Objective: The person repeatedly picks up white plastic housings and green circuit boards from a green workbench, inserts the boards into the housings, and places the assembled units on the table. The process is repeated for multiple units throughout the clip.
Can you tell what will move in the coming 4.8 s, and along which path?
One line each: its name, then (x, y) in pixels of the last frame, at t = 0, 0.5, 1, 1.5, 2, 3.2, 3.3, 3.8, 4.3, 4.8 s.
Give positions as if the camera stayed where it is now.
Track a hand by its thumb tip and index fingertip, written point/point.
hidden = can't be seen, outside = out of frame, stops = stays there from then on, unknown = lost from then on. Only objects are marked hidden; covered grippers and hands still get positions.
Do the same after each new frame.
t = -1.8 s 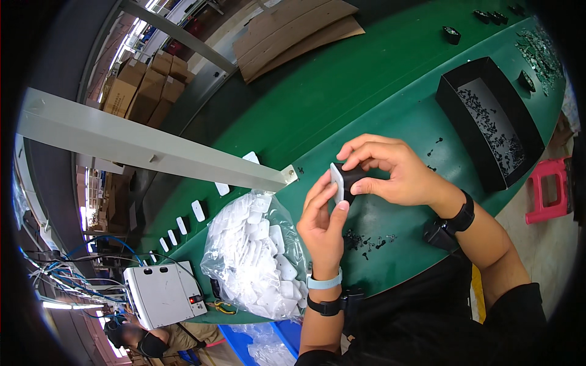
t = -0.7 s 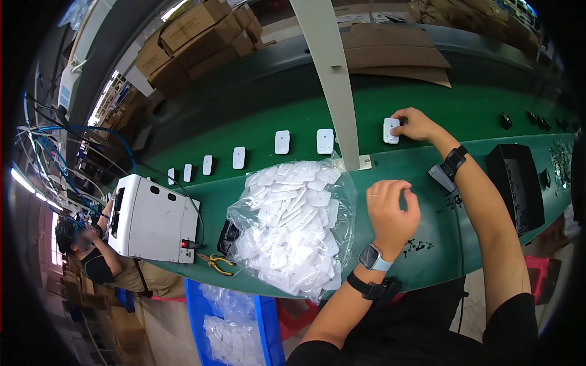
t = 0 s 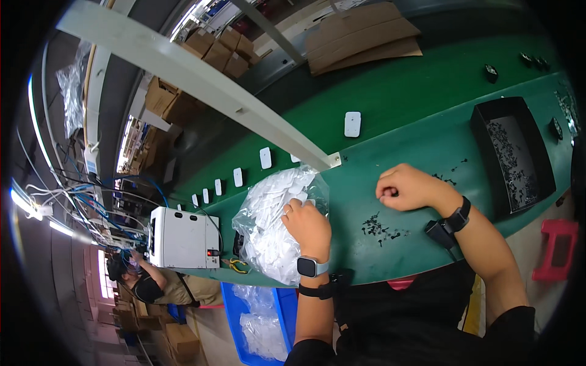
white plastic cover: hidden hidden (329, 168) (365, 187) (376, 176) (374, 173) (376, 173) (377, 171) (372, 167) (371, 166)
black housing with circuit board: (491, 73) (491, 73) (491, 73) (491, 73) (491, 73) (491, 73) (491, 73) (474, 84) (395, 134) (388, 171)
small black plastic pin: hidden hidden hidden (371, 190) (377, 170) (376, 172) (377, 172) (375, 169) (371, 164) (370, 162)
left hand: (313, 212)/(309, 208) (288, 205)/(284, 204) (318, 174)/(324, 166) (353, 174)/(359, 171) (370, 179)/(382, 172) (372, 173)/(377, 168) (373, 172)/(377, 168) (372, 172)/(377, 168) (366, 168)/(373, 162) (348, 168)/(367, 159)
right hand: (387, 199)/(384, 198) (367, 228)/(365, 226) (366, 231)/(366, 228) (377, 191)/(377, 187) (385, 172)/(386, 168) (385, 117)/(391, 111) (387, 100)/(394, 98) (473, 85)/(474, 84) (401, 137)/(406, 119) (399, 176)/(389, 159)

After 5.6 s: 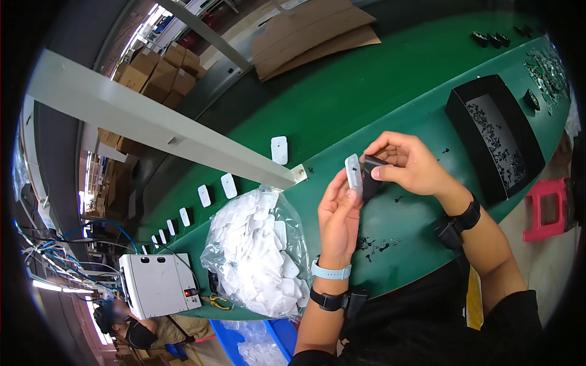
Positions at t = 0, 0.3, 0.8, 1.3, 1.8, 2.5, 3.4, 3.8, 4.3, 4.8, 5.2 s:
white plastic cover: (353, 175) (359, 177) (349, 178) (332, 120) (307, 134) stops
black housing with circuit board: (373, 177) (374, 176) (363, 174) (334, 115) hidden hidden hidden hidden hidden hidden hidden
white plastic cover: hidden hidden hidden hidden hidden hidden (301, 189) (335, 197) (343, 189) (350, 193) (352, 195)
left hand: (350, 190)/(347, 167) (361, 193)/(354, 171) (361, 192)/(347, 175) (361, 182)/(336, 169) (356, 185)/(341, 175) (279, 234)/(275, 234) (310, 191)/(295, 179) (345, 201)/(326, 182) (344, 197)/(339, 187) (352, 201)/(349, 188) (356, 202)/(352, 185)
right hand: (374, 174)/(369, 156) (373, 176)/(369, 161) (365, 177)/(363, 161) (332, 122)/(327, 110) (337, 135)/(332, 115) (365, 187)/(354, 186) (359, 213)/(357, 212) (358, 197)/(358, 191) (358, 192)/(358, 186) (359, 194)/(363, 188) (360, 192)/(354, 182)

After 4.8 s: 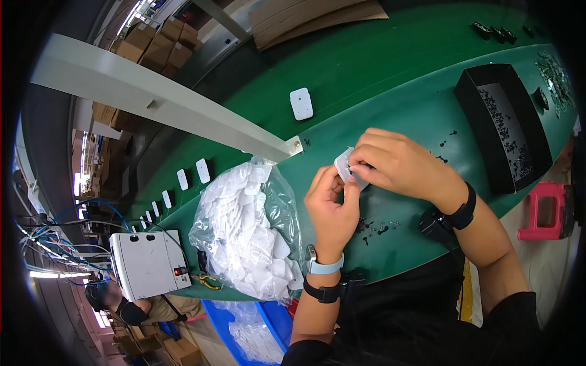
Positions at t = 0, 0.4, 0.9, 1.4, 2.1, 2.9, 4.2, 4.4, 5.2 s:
white plastic cover: (350, 168) (351, 171) (344, 168) (354, 162) (332, 161) (330, 174) (351, 157) (355, 155) (349, 160)
black housing with circuit board: (482, 31) (482, 31) (482, 31) (482, 31) (482, 31) (475, 33) (367, 156) (369, 154) (360, 150)
small black plastic pin: (349, 167) hidden hidden hidden (333, 158) (330, 173) hidden hidden hidden
left hand: (351, 178)/(349, 163) (355, 179)/(352, 160) (344, 171)/(347, 161) (357, 160)/(360, 155) (327, 162)/(333, 157) (324, 175)/(328, 170) (347, 168)/(345, 147) (353, 170)/(350, 149) (358, 176)/(344, 157)
right hand: (359, 170)/(364, 163) (361, 169)/(354, 157) (353, 170)/(354, 164) (362, 159)/(362, 152) (375, 134)/(374, 106) (473, 38)/(477, 30) (368, 154)/(361, 135) (370, 157)/(364, 137) (361, 167)/(358, 143)

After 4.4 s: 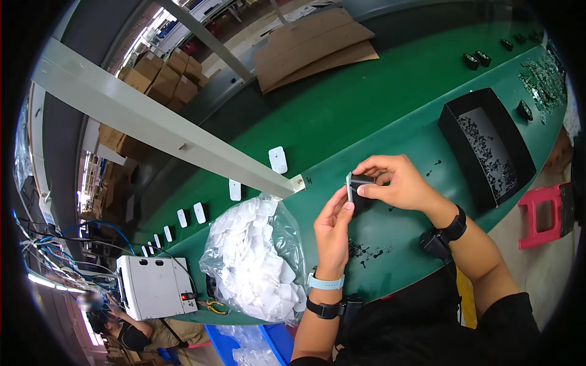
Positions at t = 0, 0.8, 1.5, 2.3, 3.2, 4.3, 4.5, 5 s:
white plastic cover: (350, 190) (345, 194) (355, 210) (314, 148) (303, 155) stops
black housing with circuit board: (362, 189) (354, 186) (352, 199) (325, 135) hidden hidden hidden hidden
white plastic cover: hidden hidden hidden hidden hidden (299, 206) (300, 194) (316, 202)
left hand: (349, 204)/(346, 185) (353, 208)/(341, 192) (356, 209)/(342, 192) (347, 195)/(342, 191) (320, 214)/(318, 211) (298, 212)/(275, 195) (294, 203)/(288, 198) (309, 215)/(310, 181)
right hand: (363, 192)/(357, 175) (355, 201)/(352, 181) (361, 211)/(362, 190) (325, 140)/(319, 129) (367, 187)/(355, 188) (365, 253)/(361, 251) (362, 261)/(362, 259) (365, 265)/(367, 260)

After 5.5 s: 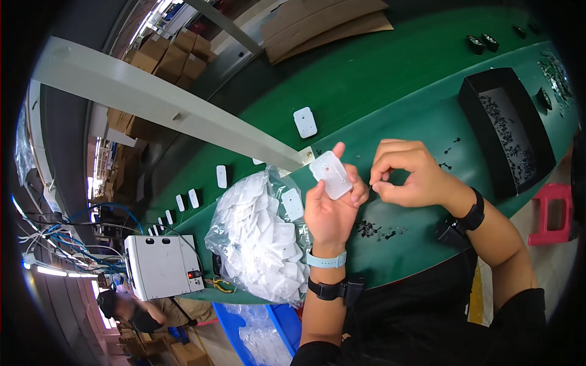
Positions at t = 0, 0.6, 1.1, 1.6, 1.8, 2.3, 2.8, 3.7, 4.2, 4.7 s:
white plastic cover: (331, 175) (363, 174) (365, 173) (366, 176) (364, 177) (361, 173) (358, 169) (345, 170) (349, 171) (349, 175)
black housing with circuit board: (475, 44) (475, 44) (475, 44) (475, 44) (475, 44) (475, 44) (461, 46) (379, 198) (383, 195) (387, 198)
small black plastic pin: (371, 188) (367, 170) (369, 170) (369, 175) (368, 174) (366, 172) (361, 167) (348, 168) stops
left hand: (321, 181)/(341, 146) (356, 175)/(374, 169) (358, 174)/(366, 165) (365, 178)/(369, 173) (368, 176)/(368, 172) (358, 174)/(360, 169) (353, 170)/(357, 167) (342, 171)/(345, 166) (340, 175)/(347, 167) (325, 172)/(344, 163)
right hand: (379, 187)/(380, 185) (377, 172)/(380, 166) (380, 167)/(377, 154) (376, 177)/(368, 167) (373, 180)/(366, 163) (452, 28)/(454, 26) (461, 42)/(459, 40) (390, 206)/(391, 198) (391, 203)/(394, 193) (398, 206)/(401, 194)

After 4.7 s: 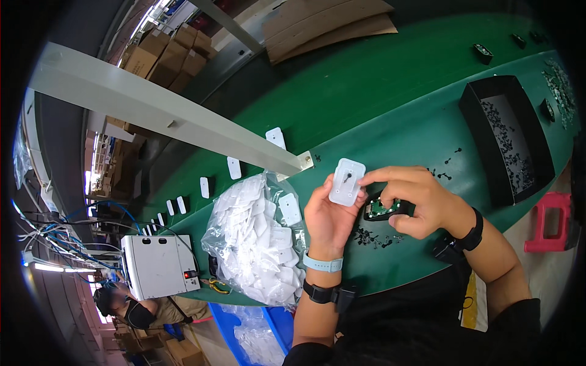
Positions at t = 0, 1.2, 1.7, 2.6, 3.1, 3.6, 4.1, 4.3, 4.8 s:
white plastic cover: (347, 182) (369, 179) (368, 180) (381, 172) (337, 115) (321, 121) stops
black housing with circuit board: (385, 208) (383, 181) (379, 180) (366, 166) (335, 115) hidden hidden hidden hidden
left hand: (323, 179)/(343, 169) (367, 193)/(366, 172) (369, 195)/(366, 173) (376, 179)/(365, 161) (370, 174)/(357, 159) (371, 176)/(367, 171) (298, 198)/(287, 192) (299, 198)/(286, 190) (292, 189)/(280, 181)
right hand: (396, 216)/(399, 204) (387, 183)/(383, 162) (385, 184)/(379, 161) (385, 178)/(377, 152) (341, 117)/(334, 105) (357, 113)/(352, 95) (384, 185)/(368, 188) (376, 224)/(370, 225) (368, 229)/(369, 226)

